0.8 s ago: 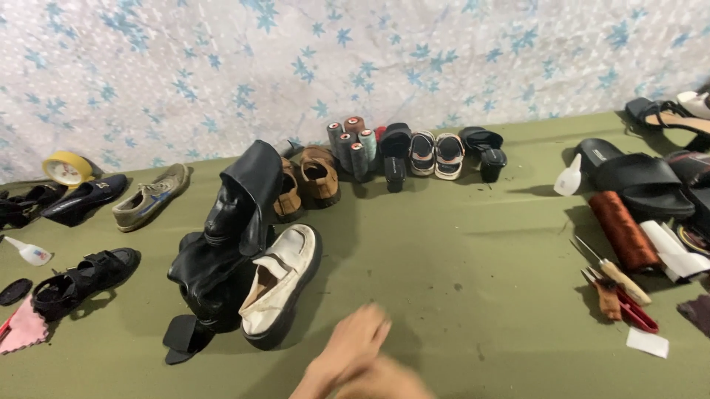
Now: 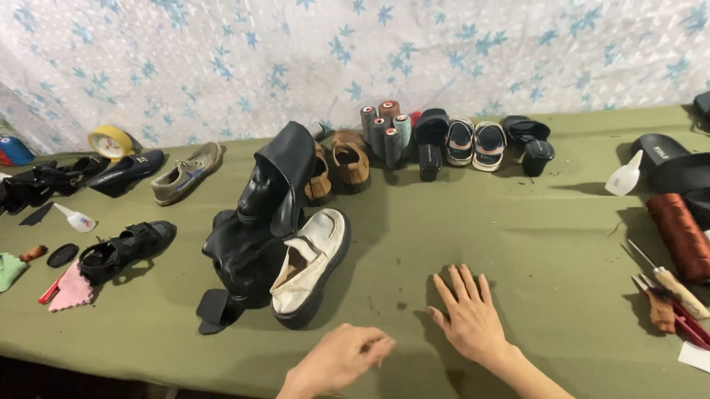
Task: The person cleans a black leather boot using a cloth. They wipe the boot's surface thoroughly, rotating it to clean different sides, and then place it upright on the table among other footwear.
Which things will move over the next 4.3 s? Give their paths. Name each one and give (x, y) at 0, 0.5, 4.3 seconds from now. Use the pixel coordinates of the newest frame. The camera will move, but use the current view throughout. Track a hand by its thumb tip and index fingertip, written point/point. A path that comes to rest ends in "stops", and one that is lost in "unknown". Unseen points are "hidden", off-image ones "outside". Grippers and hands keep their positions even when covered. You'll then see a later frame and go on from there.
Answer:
left hand: (391, 341)/(386, 359) (405, 285)/(382, 255) (333, 326)/(342, 328)
right hand: (431, 310)/(436, 275) (433, 303)/(435, 275) (381, 356)/(377, 358)

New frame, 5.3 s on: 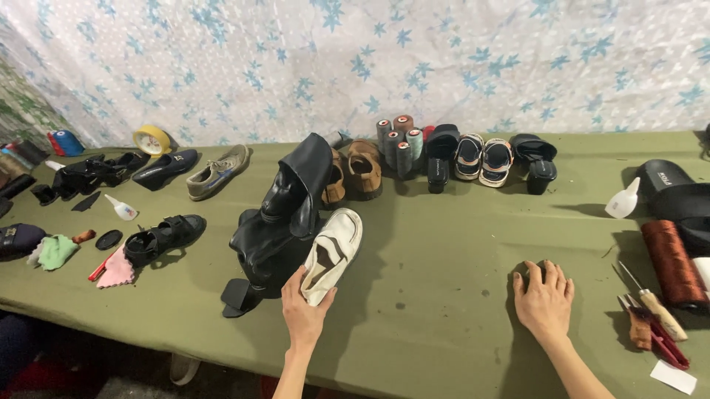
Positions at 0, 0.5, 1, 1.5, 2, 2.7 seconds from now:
left hand: (333, 289)/(303, 268) (342, 292)/(320, 274) (341, 291)/(318, 273) (342, 294)/(314, 271) (339, 291)/(310, 270) (340, 295)/(316, 273)

